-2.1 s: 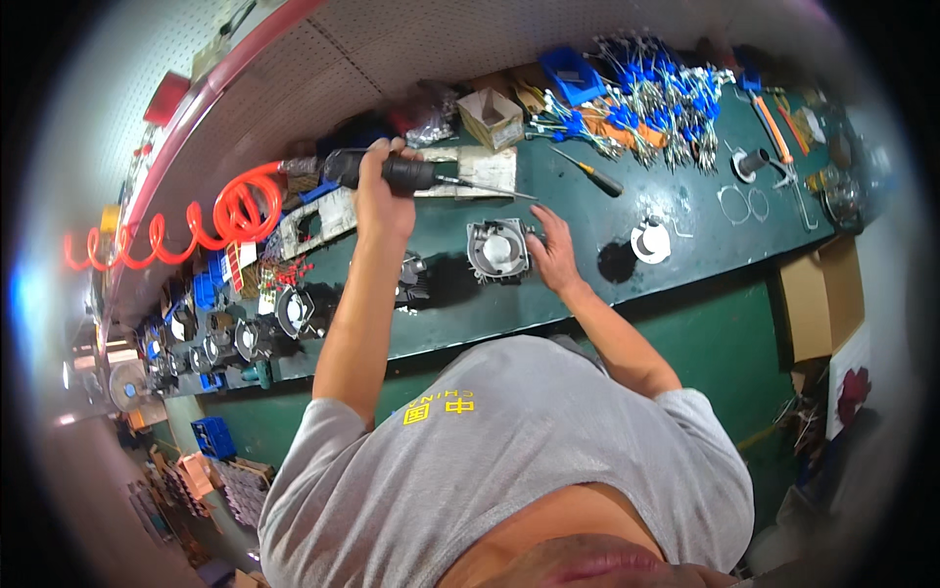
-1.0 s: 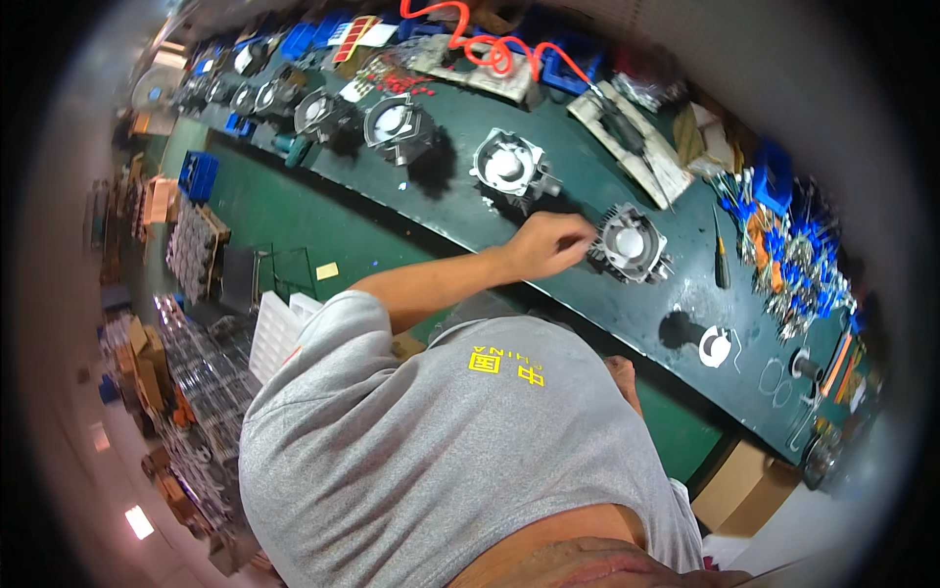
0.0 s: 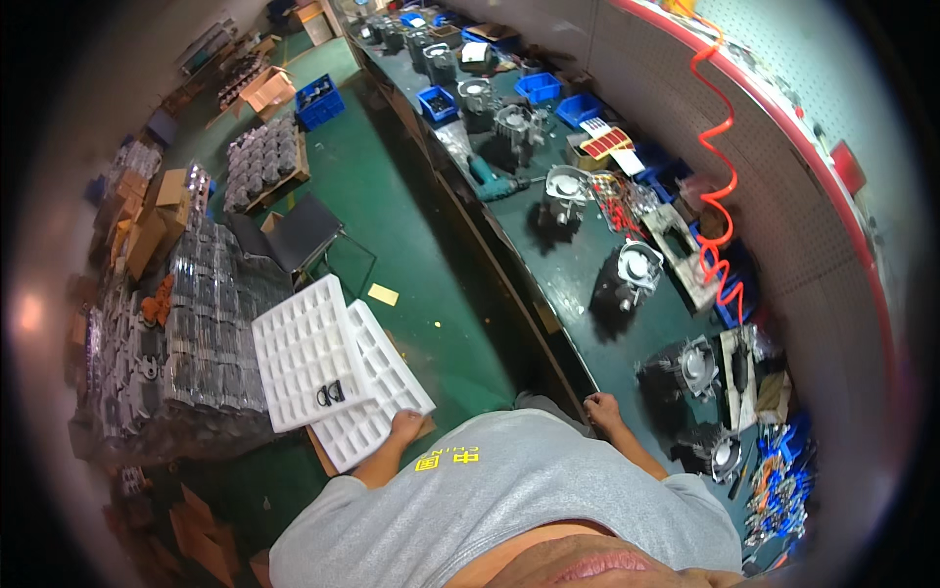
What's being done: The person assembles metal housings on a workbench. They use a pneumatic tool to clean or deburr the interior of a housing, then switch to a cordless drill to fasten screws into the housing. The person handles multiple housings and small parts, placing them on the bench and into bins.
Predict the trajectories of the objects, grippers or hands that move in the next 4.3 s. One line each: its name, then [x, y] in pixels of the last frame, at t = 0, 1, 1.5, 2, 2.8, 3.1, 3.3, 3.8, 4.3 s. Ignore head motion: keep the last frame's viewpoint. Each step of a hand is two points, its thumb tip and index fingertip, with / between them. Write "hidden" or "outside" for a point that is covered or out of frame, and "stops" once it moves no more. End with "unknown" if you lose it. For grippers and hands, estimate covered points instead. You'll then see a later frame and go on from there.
cardboard box of black screws: [538, 123] [538, 123] [538, 123] [526, 123] [511, 125] [512, 117] stops
small dark metal part: hidden hidden hidden hidden hidden hidden [543, 121] [541, 123] [595, 111]
left hand: [423, 419]/[420, 420] [366, 342]/[366, 346] [354, 201]/[355, 199] [428, 118]/[434, 110] [484, 110]/[492, 102] [494, 102]/[500, 92] stops
right hand: [586, 402]/[585, 403] [503, 227]/[507, 228] [471, 142]/[473, 144] [518, 110]/[534, 99] [506, 122]/[516, 124] [526, 117]/[543, 119] [528, 130]/[553, 123] [534, 130]/[538, 127] [587, 108]/[596, 110]

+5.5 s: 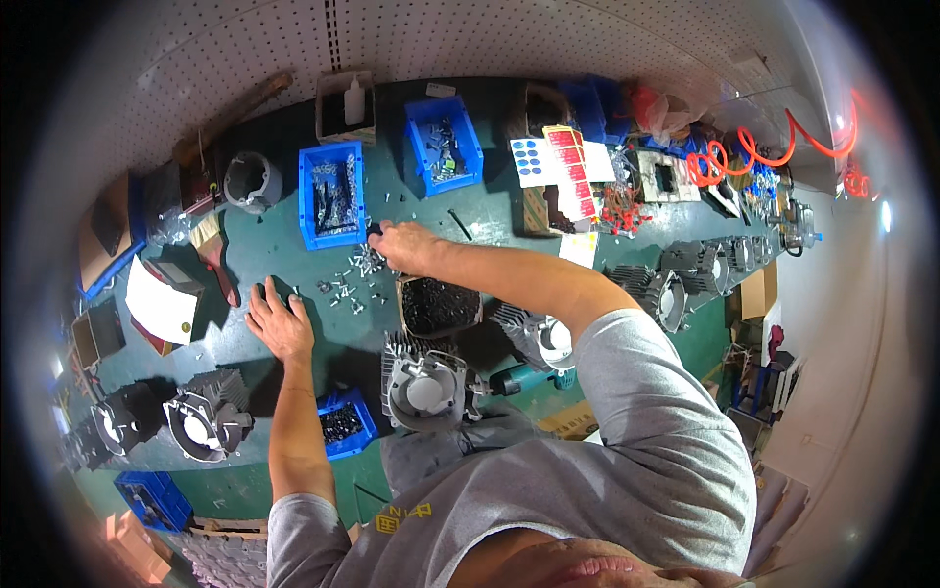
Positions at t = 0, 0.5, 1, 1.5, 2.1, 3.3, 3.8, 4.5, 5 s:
blue bin of silver screws: [333, 194] [333, 194] [333, 194] [333, 194] [333, 194] [334, 192] [304, 199] [294, 196] [290, 158]
yellow backing paper: hidden hidden hidden hidden [555, 175] [507, 219] [501, 225] [459, 214] [469, 215]
red sticker sheet: [571, 171] [571, 171] [564, 152] [570, 171] stops
small dark metal part: [374, 232] [433, 160] hidden hidden hidden hidden hidden hidden hidden
left hand: [291, 297]/[267, 279] [293, 296]/[268, 277] [293, 297]/[268, 279] [295, 297]/[269, 279] [290, 295]/[272, 277] [318, 230]/[306, 241] [287, 229]/[281, 245] [273, 225]/[268, 242] [281, 190]/[270, 198]
right hand: [394, 254]/[382, 245] [424, 173]/[425, 161] [557, 172]/[571, 160] [583, 155]/[586, 154] [574, 156]/[574, 155] [520, 204]/[520, 201] [510, 208]/[512, 201] [465, 194]/[469, 190] [476, 198]/[479, 194]

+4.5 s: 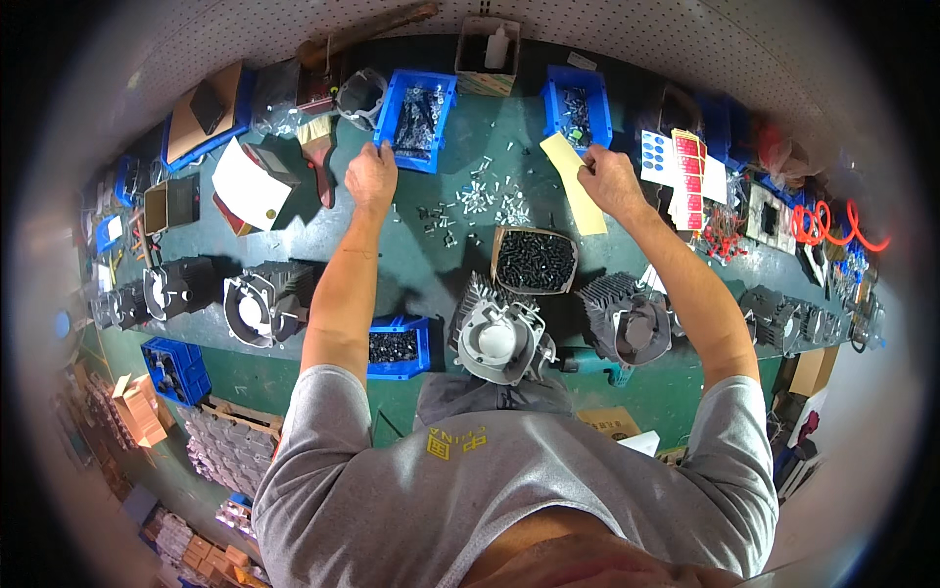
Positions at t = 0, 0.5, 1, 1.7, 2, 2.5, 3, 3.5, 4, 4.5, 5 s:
blue bin of silver screws: [416, 119] [421, 83] stops
yellow backing paper: [574, 184] [584, 187] [555, 198] [536, 213] [525, 200] [600, 190] [599, 204] [603, 210] [601, 213] [614, 211] [626, 216]
left hand: [387, 141]/[377, 156] [404, 110]/[389, 115] [499, 227]/[503, 223] [458, 229]/[467, 225] [467, 215]/[473, 207] [376, 224]/[373, 222] [439, 217]/[432, 214] [416, 237]/[413, 229] [420, 241]/[411, 239] [383, 252]/[378, 251] [505, 232]/[504, 225]
right hand: [586, 167]/[590, 164] [595, 174]/[598, 171] [566, 188]/[567, 184] [537, 206]/[533, 199] [528, 189]/[526, 185] [604, 180]/[614, 175] [607, 194]/[617, 192] [609, 201]/[620, 197] [607, 202]/[612, 195] [620, 203]/[628, 196] [634, 210]/[642, 202]

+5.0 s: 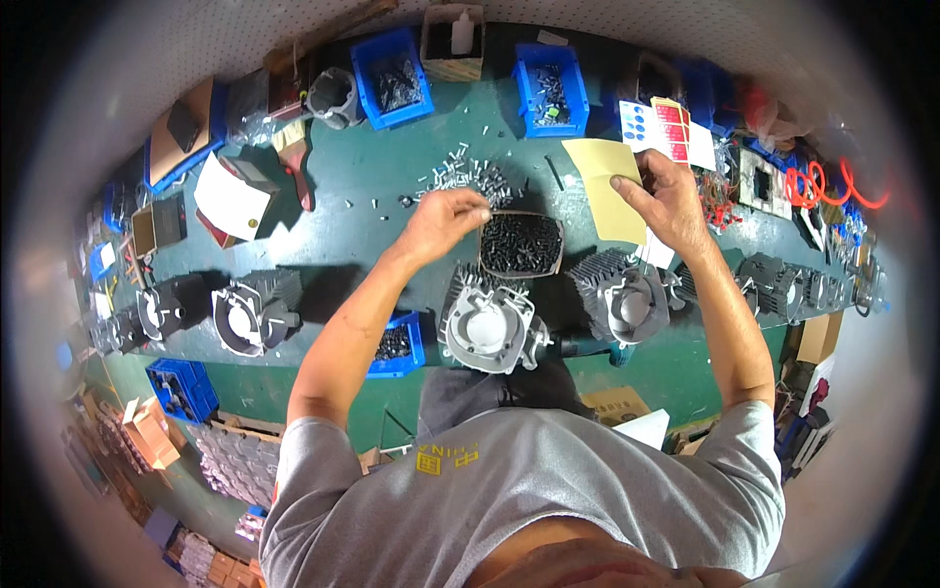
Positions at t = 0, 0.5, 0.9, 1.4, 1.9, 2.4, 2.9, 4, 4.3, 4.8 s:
yellow backing paper: [608, 188] [632, 199] [637, 211] [630, 213] [630, 213] [622, 209] [618, 207] [610, 208] [605, 209] [547, 164]
left hand: [486, 217]/[486, 210] [505, 136]/[500, 131] [470, 195]/[472, 189] [489, 181]/[489, 175] [477, 200]/[474, 199] [477, 192]/[467, 195] [454, 170]/[451, 167] [418, 242]/[405, 235] [424, 224]/[413, 222] [494, 161]/[478, 124]
right hand: [616, 181]/[624, 173] [641, 196]/[650, 188] [647, 209]/[656, 203] [642, 210]/[650, 202] [642, 209]/[651, 203] [631, 207]/[639, 197] [627, 204]/[634, 195] [620, 205]/[627, 197] [613, 207]/[619, 198] [562, 159]/[562, 144]

